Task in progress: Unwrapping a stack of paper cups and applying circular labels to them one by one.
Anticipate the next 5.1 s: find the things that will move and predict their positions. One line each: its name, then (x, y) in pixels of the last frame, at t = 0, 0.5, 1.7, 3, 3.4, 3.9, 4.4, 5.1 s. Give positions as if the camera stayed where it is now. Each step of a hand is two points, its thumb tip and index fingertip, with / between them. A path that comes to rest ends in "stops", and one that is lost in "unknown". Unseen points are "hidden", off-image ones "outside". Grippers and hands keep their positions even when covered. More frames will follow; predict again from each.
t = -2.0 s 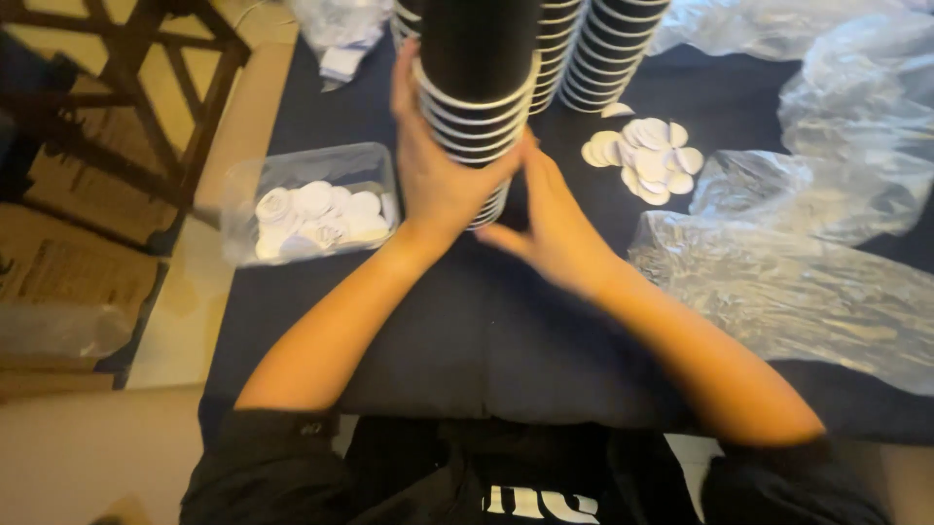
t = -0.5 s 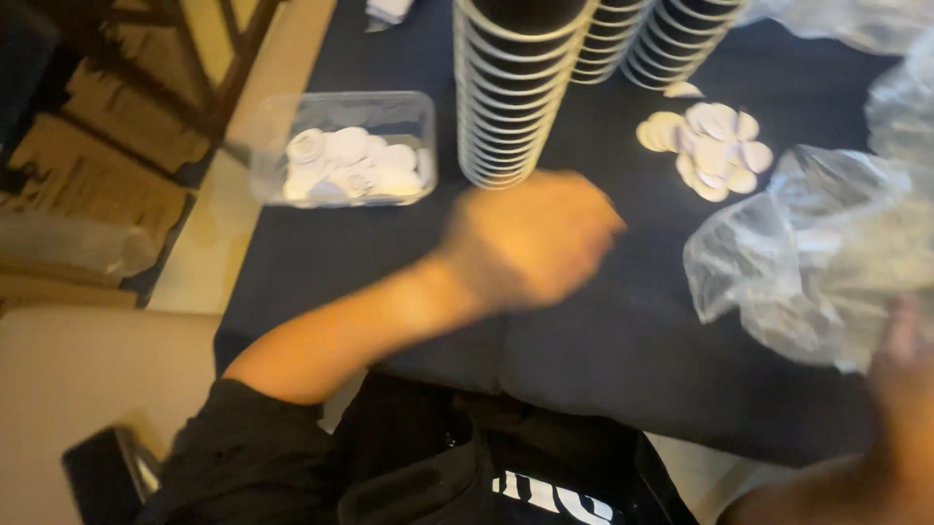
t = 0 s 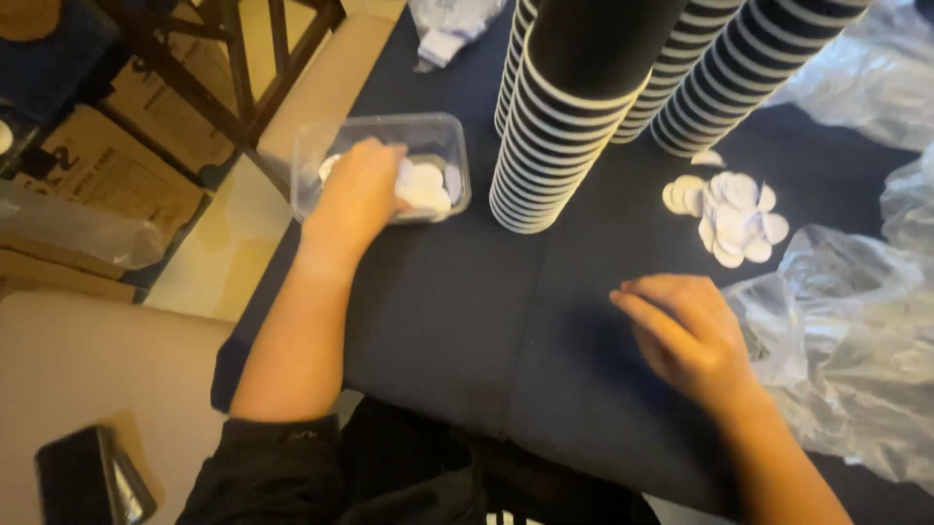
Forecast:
clear plastic label container: (379, 169) (388, 164) (409, 228) (385, 222) (386, 189) (398, 188) stops
handful of round white labels: hidden hidden hidden (453, 216) (573, 275) (619, 271) (619, 271) (624, 246)
round white MC label: hidden hidden hidden hidden hidden hidden (647, 269) (690, 262)
left hand: (401, 211)/(402, 160) (418, 194)/(426, 160) (428, 235)/(427, 230) (430, 193)/(425, 141) (445, 265)/(464, 177) (606, 271)/(615, 223) (619, 281)/(635, 255) (648, 283)/(662, 262)
right hand: (640, 304)/(618, 300) (623, 305)/(607, 302) (436, 259)/(440, 223) (498, 224)/(502, 192) (580, 281)/(588, 248) (627, 289)/(633, 248) (638, 282)/(647, 253) (679, 256)/(682, 233)

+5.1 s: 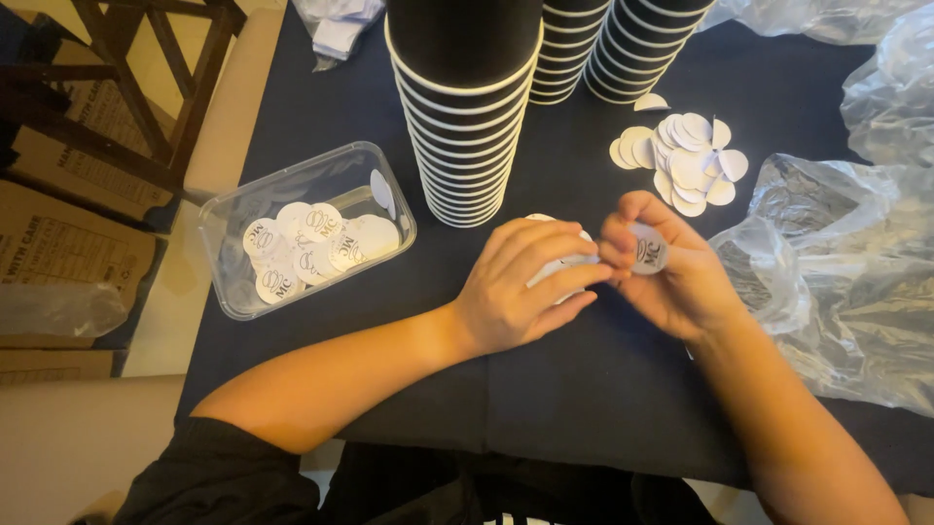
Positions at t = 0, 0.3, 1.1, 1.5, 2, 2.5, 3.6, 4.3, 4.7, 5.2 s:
round white MC label: (644, 249) (587, 252) (574, 232) (575, 230) (589, 247) (582, 253) (585, 236) stops
left hand: (598, 292)/(607, 267) (595, 276)/(592, 250) (578, 258)/(580, 239) (574, 252)/(582, 236) (576, 253)/(588, 219) (567, 244)/(575, 237) (571, 259)/(583, 244) stops
right hand: (631, 245)/(628, 218) (601, 249)/(607, 230) (587, 242)/(595, 233) (582, 254)/(594, 237) (593, 241)/(588, 228) (610, 236)/(603, 234) (592, 256)/(593, 250) (589, 255)/(590, 246) stops

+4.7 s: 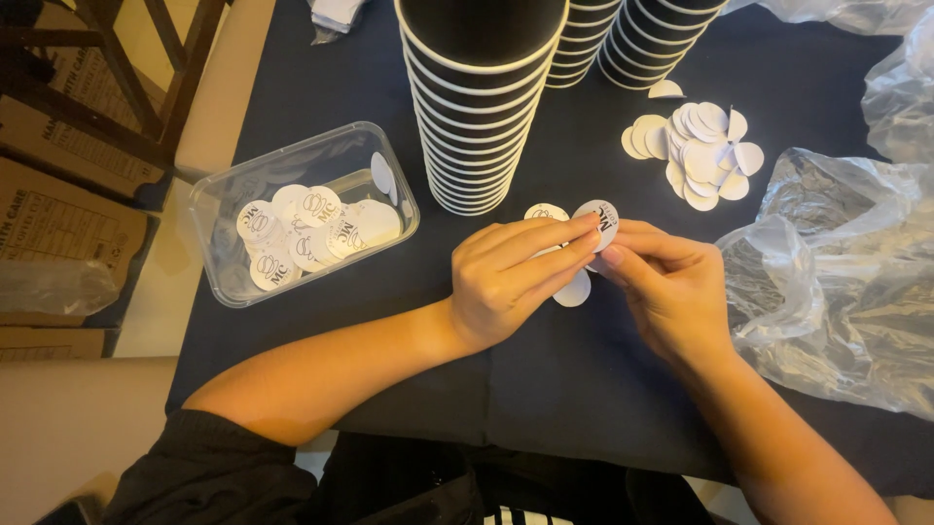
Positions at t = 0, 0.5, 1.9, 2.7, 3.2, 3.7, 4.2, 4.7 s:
left hand: (581, 250)/(595, 238) (583, 251)/(599, 237) (580, 252)/(599, 235) (583, 254)/(601, 238) (595, 251)/(594, 235) (574, 226)/(576, 226) (588, 240)/(587, 235) (583, 214)/(592, 202)
right hand: (599, 249)/(594, 239) (599, 248)/(598, 237) (595, 253)/(600, 239) (597, 251)/(603, 240) (597, 251)/(604, 240) (610, 238)/(615, 240) (582, 242)/(606, 210) (601, 232)/(610, 206)

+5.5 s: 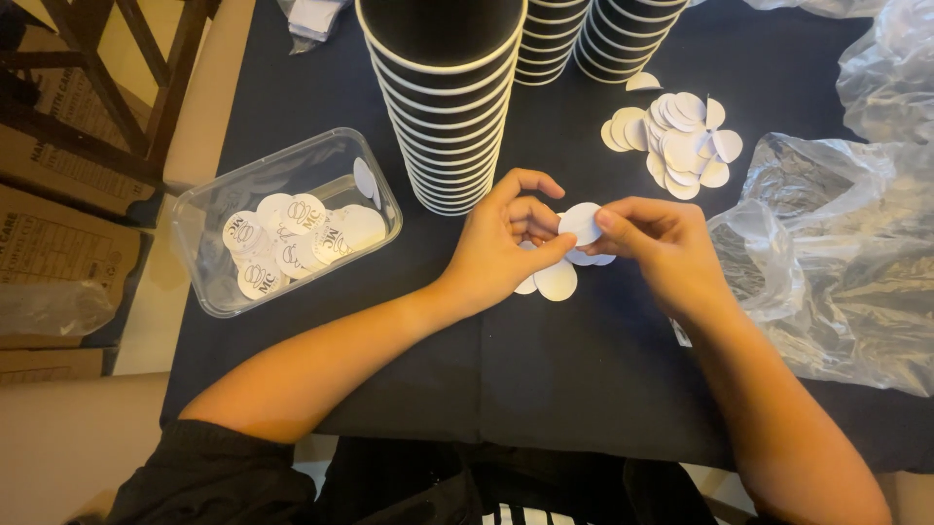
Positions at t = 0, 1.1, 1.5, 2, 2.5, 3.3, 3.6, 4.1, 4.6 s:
round white MC label: (581, 223) (588, 196) stops
left hand: (575, 243)/(561, 193) (546, 210)/(558, 206) (554, 224)/(560, 220) (564, 232)/(578, 220) (559, 232)/(571, 217) (561, 237)/(572, 227) (561, 239)/(572, 228) (562, 241)/(571, 232) (569, 248)/(578, 235)
right hand: (591, 210)/(586, 222) (566, 216)/(562, 203) (576, 208)/(575, 205) (583, 222)/(582, 205) (578, 224)/(576, 216) (575, 234)/(576, 228) stops

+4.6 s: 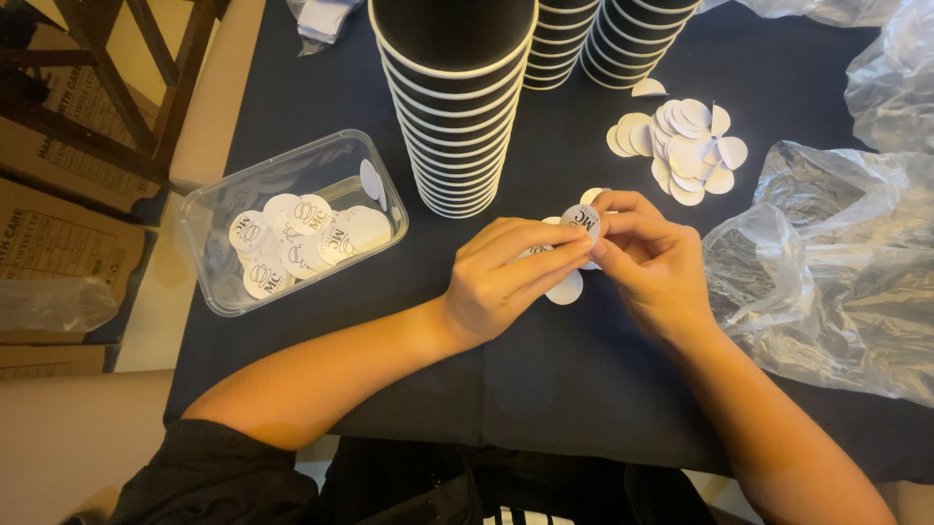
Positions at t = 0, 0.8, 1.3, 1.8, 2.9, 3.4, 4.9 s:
round white MC label: (579, 225) (576, 223) (574, 223) (572, 224) (591, 228) (587, 234) (590, 209)
left hand: (578, 255)/(588, 242) (574, 249)/(584, 239) (574, 251)/(584, 241) (574, 254)/(585, 244) (582, 248)/(581, 235) (577, 238)/(576, 236) (579, 217)/(594, 187)
right hand: (581, 240)/(584, 239) (585, 244)/(584, 240) (586, 244)/(584, 239) (587, 245)/(585, 241) (580, 250)/(590, 242) (567, 255)/(592, 238) (634, 196)/(628, 187)

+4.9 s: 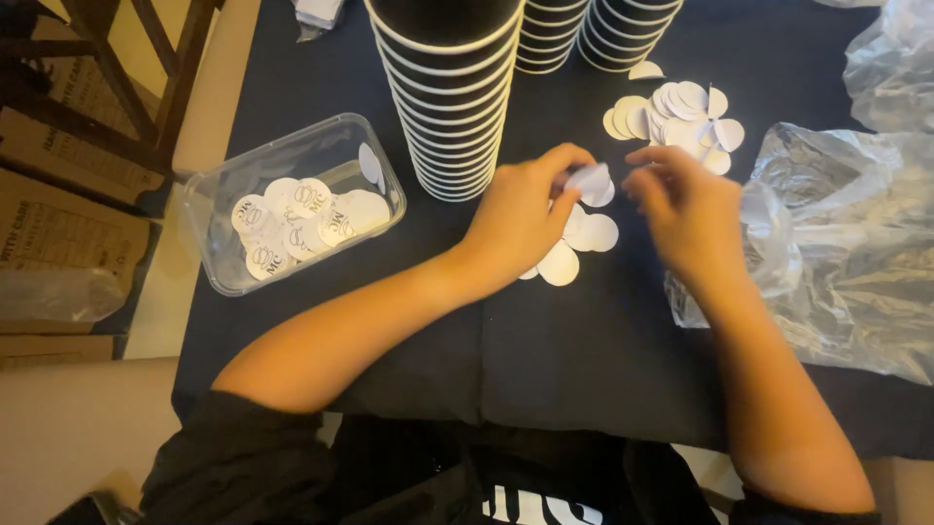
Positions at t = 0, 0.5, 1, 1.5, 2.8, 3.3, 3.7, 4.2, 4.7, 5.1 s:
round white MC label: (600, 194) (599, 178) (598, 161) stops
round white MC label: (587, 179) (573, 148) (559, 135) stops
round white MC label: hidden hidden hidden (561, 193) (574, 197) (581, 201) (582, 190) stops
left hand: (577, 192)/(591, 161) (561, 160)/(572, 119) (575, 162)/(581, 159) (551, 195)/(555, 185) (570, 207)/(561, 176) (576, 213)/(569, 195) (574, 219)/(586, 209) stops
right hand: (632, 172)/(626, 163) (609, 174)/(606, 163) (591, 217)/(587, 201) (599, 196)/(591, 186) (608, 191)/(601, 171) (597, 200)/(606, 204) (597, 202)/(605, 192) (596, 212)/(591, 209) (589, 212)/(585, 211) (587, 210)/(582, 208)

